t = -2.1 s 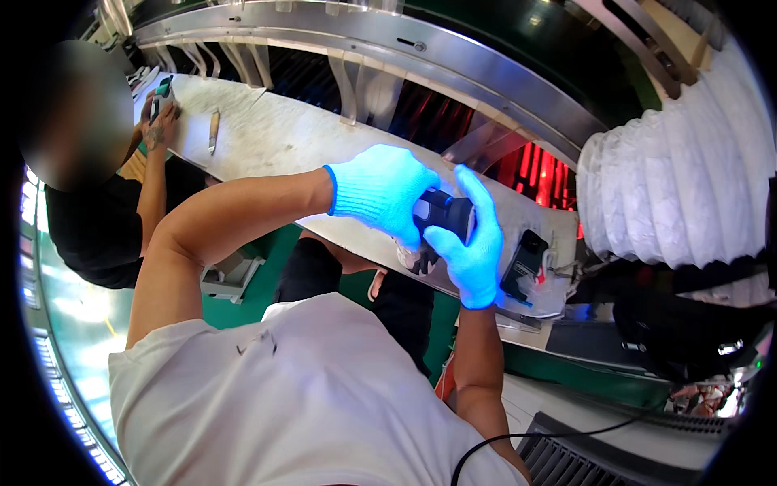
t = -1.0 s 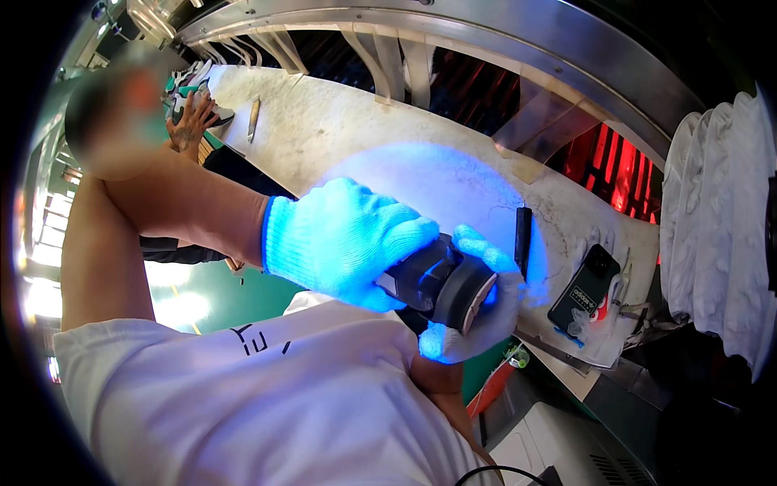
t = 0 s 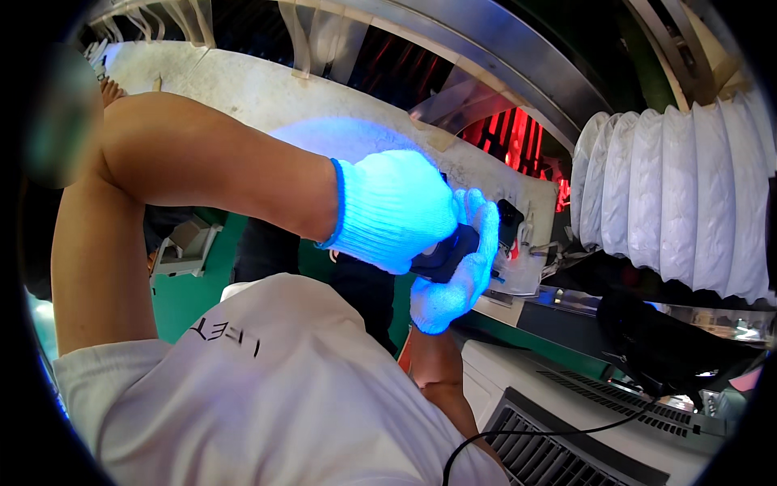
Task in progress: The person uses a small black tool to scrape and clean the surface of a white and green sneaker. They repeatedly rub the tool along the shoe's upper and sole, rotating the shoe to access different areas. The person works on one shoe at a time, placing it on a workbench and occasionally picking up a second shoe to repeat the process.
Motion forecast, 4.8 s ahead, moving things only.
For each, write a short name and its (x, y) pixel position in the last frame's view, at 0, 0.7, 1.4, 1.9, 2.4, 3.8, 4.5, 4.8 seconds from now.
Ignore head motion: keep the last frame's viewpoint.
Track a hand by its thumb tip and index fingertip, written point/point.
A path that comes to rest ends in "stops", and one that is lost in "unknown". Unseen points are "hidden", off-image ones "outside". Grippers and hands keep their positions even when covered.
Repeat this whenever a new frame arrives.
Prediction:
white, black and green sneaker: (444, 252) (412, 279) (384, 277) (316, 214) (304, 208) (323, 201) (326, 207) (323, 209)
small black scraping tool: (441, 201) (441, 201) (441, 201) (446, 193) (377, 191) (399, 197) (405, 224) (386, 199)
left hand: (401, 249)/(405, 233) (390, 303)/(413, 250) (359, 319)/(383, 284) (294, 262)/(298, 168) (286, 260)/(302, 168) (304, 260)/(333, 162) (294, 250)/(350, 157) (303, 266)/(340, 159)
right hand: (483, 261)/(487, 203) (464, 290)/(482, 226) (420, 316)/(432, 273) (431, 192)/(471, 178) (422, 153)/(398, 156) (453, 180)/(413, 185) (466, 206)/(427, 219) (449, 166)/(406, 179)

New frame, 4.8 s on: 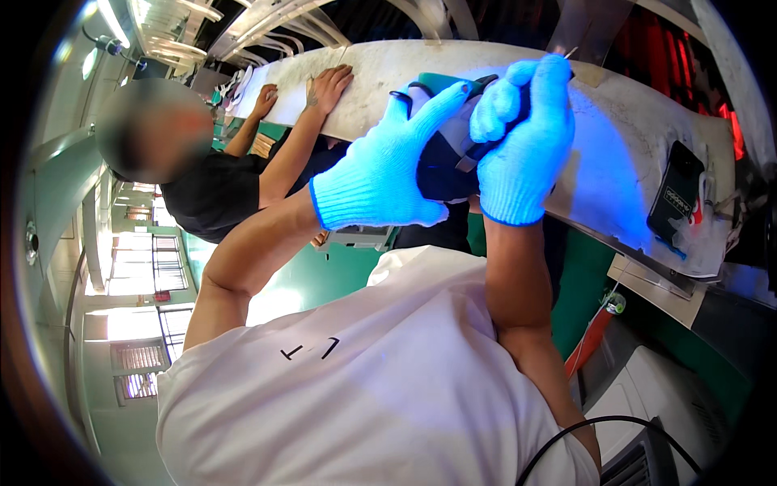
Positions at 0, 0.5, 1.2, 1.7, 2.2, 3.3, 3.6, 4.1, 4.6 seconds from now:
white, black and green sneaker: (452, 143) (453, 141) (439, 147) (452, 136) (443, 125) (485, 153) (483, 152) (481, 147) (476, 151)
small black scraping tool: (510, 119) (524, 133) (510, 136) (529, 101) (605, 173) (557, 142) (582, 140) (543, 150) (552, 139)
left hand: (438, 208)/(457, 89) (430, 202)/(455, 99) (436, 212)/(438, 110) (433, 194)/(440, 111) (490, 181)/(519, 138) (472, 191)/(497, 96) (486, 198)/(512, 108) (494, 189)/(515, 106) (491, 194)/(515, 108)
right hand: (568, 68)/(520, 88) (588, 93)/(540, 104) (561, 82)/(523, 99) (513, 55)/(519, 72) (599, 147)/(600, 147) (521, 118)/(526, 113) (588, 88)/(576, 101) (597, 93)/(558, 103) (623, 105)/(566, 105)

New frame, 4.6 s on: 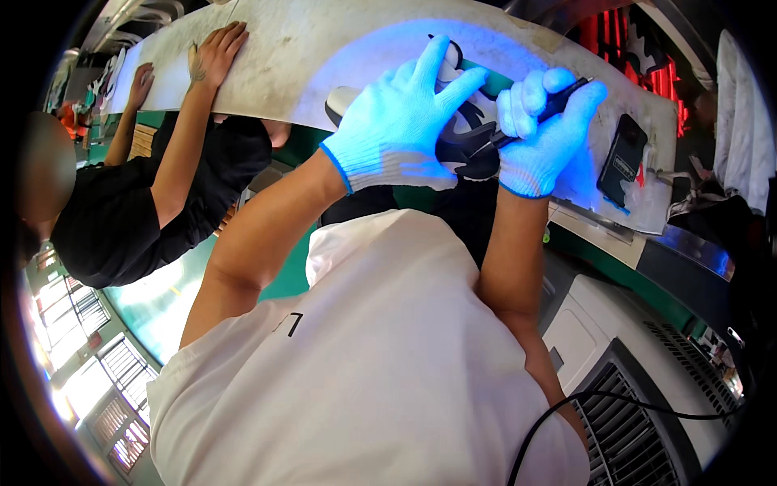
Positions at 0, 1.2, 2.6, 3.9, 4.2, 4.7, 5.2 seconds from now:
white, black and green sneaker: (431, 119) (439, 127) (431, 145) (437, 124) (441, 128) (433, 138) (420, 119)
small black scraping tool: (529, 115) (556, 155) (512, 179) (550, 125) (544, 83) (559, 117) (559, 117)
left hand: (446, 166)/(485, 75) (442, 175)/(474, 95) (434, 176)/(468, 125) (433, 171)/(469, 89) (433, 174)/(467, 103) (439, 175)/(477, 120) (423, 187)/(394, 65)
right hand: (606, 93)/(554, 85) (608, 121)/(586, 120) (526, 121)/(518, 129) (551, 74)/(539, 88) (512, 49)/(512, 64) (560, 99)/(582, 91) (407, 225)/(492, 80)

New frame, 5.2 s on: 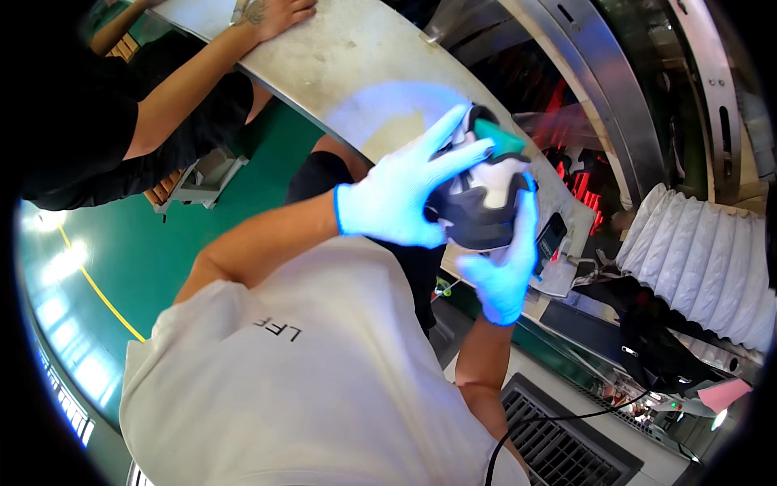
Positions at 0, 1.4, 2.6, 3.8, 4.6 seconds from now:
white, black and green sneaker: (476, 185) (461, 211) (452, 136) (435, 135) hidden
small black scraping tool: (523, 206) (523, 206) (486, 206) (512, 207) (509, 204)
left hand: (444, 228)/(490, 148) (445, 257)/(468, 175) (419, 160)/(431, 102) (391, 161)/(396, 119) unknown
right hand: (458, 252)/(516, 177) (475, 272)/(487, 200) (470, 196)/(480, 186) (509, 191)/(534, 190) (503, 194)/(519, 192)

